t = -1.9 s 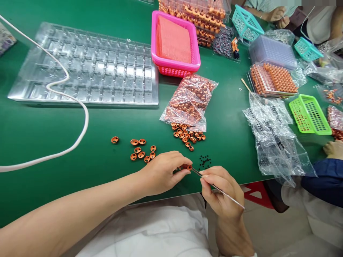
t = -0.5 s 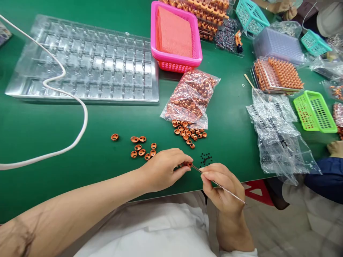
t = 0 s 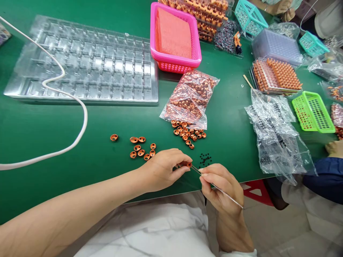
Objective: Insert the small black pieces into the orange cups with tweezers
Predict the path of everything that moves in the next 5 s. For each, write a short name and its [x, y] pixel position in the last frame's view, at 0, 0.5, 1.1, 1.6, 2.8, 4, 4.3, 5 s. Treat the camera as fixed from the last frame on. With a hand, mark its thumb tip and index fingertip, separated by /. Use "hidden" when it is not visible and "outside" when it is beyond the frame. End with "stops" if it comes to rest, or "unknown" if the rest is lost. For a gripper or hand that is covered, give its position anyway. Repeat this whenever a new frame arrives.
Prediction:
metal tweezers: [217, 188] [234, 189] [207, 191] [207, 194] [205, 192] [207, 195] stops
small orange cup: [188, 165] [190, 166] [193, 176] [194, 178] [193, 175] [194, 179] stops
left hand: [188, 167]/[192, 165] [190, 167]/[195, 167] [192, 175]/[197, 176] [195, 177]/[198, 179] [191, 177]/[197, 179] [194, 180]/[199, 181] [194, 181]/[199, 182] [193, 181]/[199, 184]
right hand: [204, 178]/[202, 178] [220, 181]/[213, 171] [201, 185]/[190, 178] [200, 188]/[191, 183] [196, 184]/[192, 185] [200, 191]/[192, 184] [200, 190]/[192, 185] [197, 191]/[189, 189]

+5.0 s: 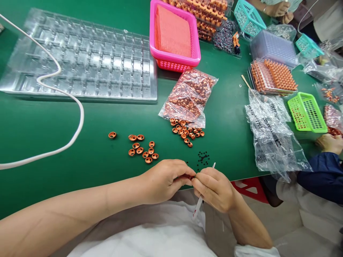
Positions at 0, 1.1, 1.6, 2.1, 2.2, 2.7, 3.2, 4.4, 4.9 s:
metal tweezers: [204, 193] [228, 190] [218, 191] [206, 191] [206, 192] [205, 199] [205, 200] [219, 190] [218, 190]
small orange cup: [192, 178] [196, 173] [192, 167] [194, 179] [193, 180] [193, 183] [193, 185] [149, 140] [149, 140]
left hand: [191, 179]/[196, 182] [194, 179]/[195, 173] [190, 168]/[193, 166] [190, 179]/[195, 178] [191, 180]/[195, 178] [193, 182]/[197, 181] [193, 182]/[197, 185] [181, 145]/[182, 144] [185, 140]/[185, 140]
right hand: [195, 188]/[187, 186] [212, 176]/[212, 177] [205, 177]/[204, 176] [197, 186]/[190, 181] [198, 188]/[190, 183] [199, 191]/[189, 186] [197, 193]/[188, 189] [210, 176]/[209, 173] [210, 178]/[209, 175]

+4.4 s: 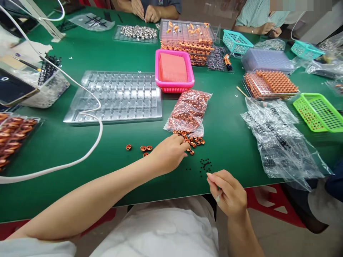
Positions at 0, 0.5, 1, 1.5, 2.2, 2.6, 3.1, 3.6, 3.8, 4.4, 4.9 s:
metal tweezers: [219, 193] [220, 194] [228, 184] [235, 178] [229, 179] [230, 180] [230, 181] [225, 182] [216, 182] [214, 181] [210, 186]
small orange cup: hidden hidden [187, 152] [184, 163] [185, 163] [185, 163] [185, 163] [187, 166] stops
left hand: [183, 153]/[185, 152] [187, 148]/[188, 149] [186, 155]/[187, 156] [186, 165]/[190, 163] [186, 164]/[188, 162] [186, 164]/[187, 163] [187, 165]/[187, 163] [187, 167]/[189, 166] stops
right hand: [212, 181]/[208, 176] [212, 183]/[209, 179] [229, 184]/[222, 175] [234, 177]/[227, 176] [222, 176]/[221, 173] [223, 177]/[222, 174] [222, 178]/[221, 174] [214, 179]/[214, 176] [206, 179]/[205, 176] [203, 180]/[201, 174] [199, 182]/[195, 175]

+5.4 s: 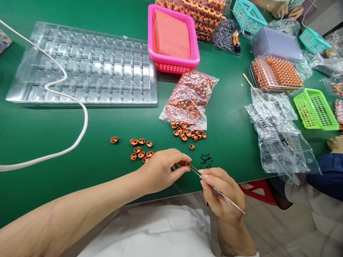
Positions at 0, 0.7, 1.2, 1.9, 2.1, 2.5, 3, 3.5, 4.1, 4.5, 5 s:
metal tweezers: [217, 190] [210, 196] [208, 194] [206, 200] [206, 200] [205, 199] [223, 203] [209, 200] [208, 202] [208, 203] [208, 198]
small orange cup: [188, 163] [192, 177] [192, 181] [193, 182] [193, 183] [193, 182] [195, 182] [194, 184] [194, 186] [194, 187] [194, 183]
left hand: [188, 167]/[191, 163] [195, 180]/[197, 176] [195, 182]/[198, 181] [195, 182]/[198, 184] [194, 182]/[198, 185] [193, 183]/[198, 186] [195, 185]/[199, 183] [196, 185]/[199, 185] [196, 187]/[200, 189] [194, 187]/[200, 191] [192, 182]/[197, 183]
right hand: [204, 183]/[204, 179] [200, 185]/[194, 181] [199, 189]/[191, 185] [197, 191]/[190, 190] [199, 192]/[190, 189] [197, 190]/[190, 190] [205, 185]/[203, 185] [202, 193]/[193, 188] [202, 198]/[191, 194] [201, 197]/[190, 198] [197, 188]/[195, 191]

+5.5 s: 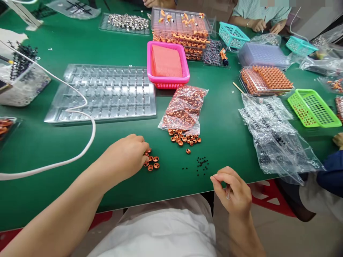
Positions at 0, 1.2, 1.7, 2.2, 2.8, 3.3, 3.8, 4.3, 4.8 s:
metal tweezers: [227, 190] [227, 173] [231, 180] [229, 179] [228, 179] [231, 182] [215, 184] [213, 187] [212, 191]
small orange cup: [188, 151] [184, 162] [181, 163] [182, 163] [183, 161] [185, 166] [185, 168] stops
left hand: [145, 153]/[145, 157] [184, 164]/[186, 161] [185, 161]/[186, 164] [185, 159]/[185, 165] [185, 165]/[187, 164] [185, 168]/[191, 167] [185, 171]/[193, 168] stops
right hand: [214, 178]/[215, 179] [225, 173]/[220, 171] [223, 180]/[221, 174] [220, 179]/[218, 174] [219, 178]/[216, 174] [218, 179]/[220, 176] [204, 181]/[203, 178] [202, 183]/[199, 179] [202, 187]/[197, 182]

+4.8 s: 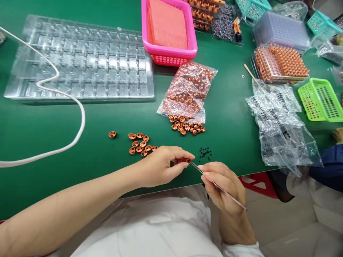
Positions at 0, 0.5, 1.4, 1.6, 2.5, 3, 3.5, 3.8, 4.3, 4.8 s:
metal tweezers: [219, 186] [218, 186] [231, 191] [233, 191] [206, 192] stops
small orange cup: [188, 161] [188, 161] [190, 164] [191, 168] [193, 177] stops
left hand: [187, 163]/[196, 162] [188, 163]/[196, 161] [189, 166]/[198, 164] [190, 169]/[200, 168] [190, 178]/[202, 179] [191, 177]/[197, 178] stops

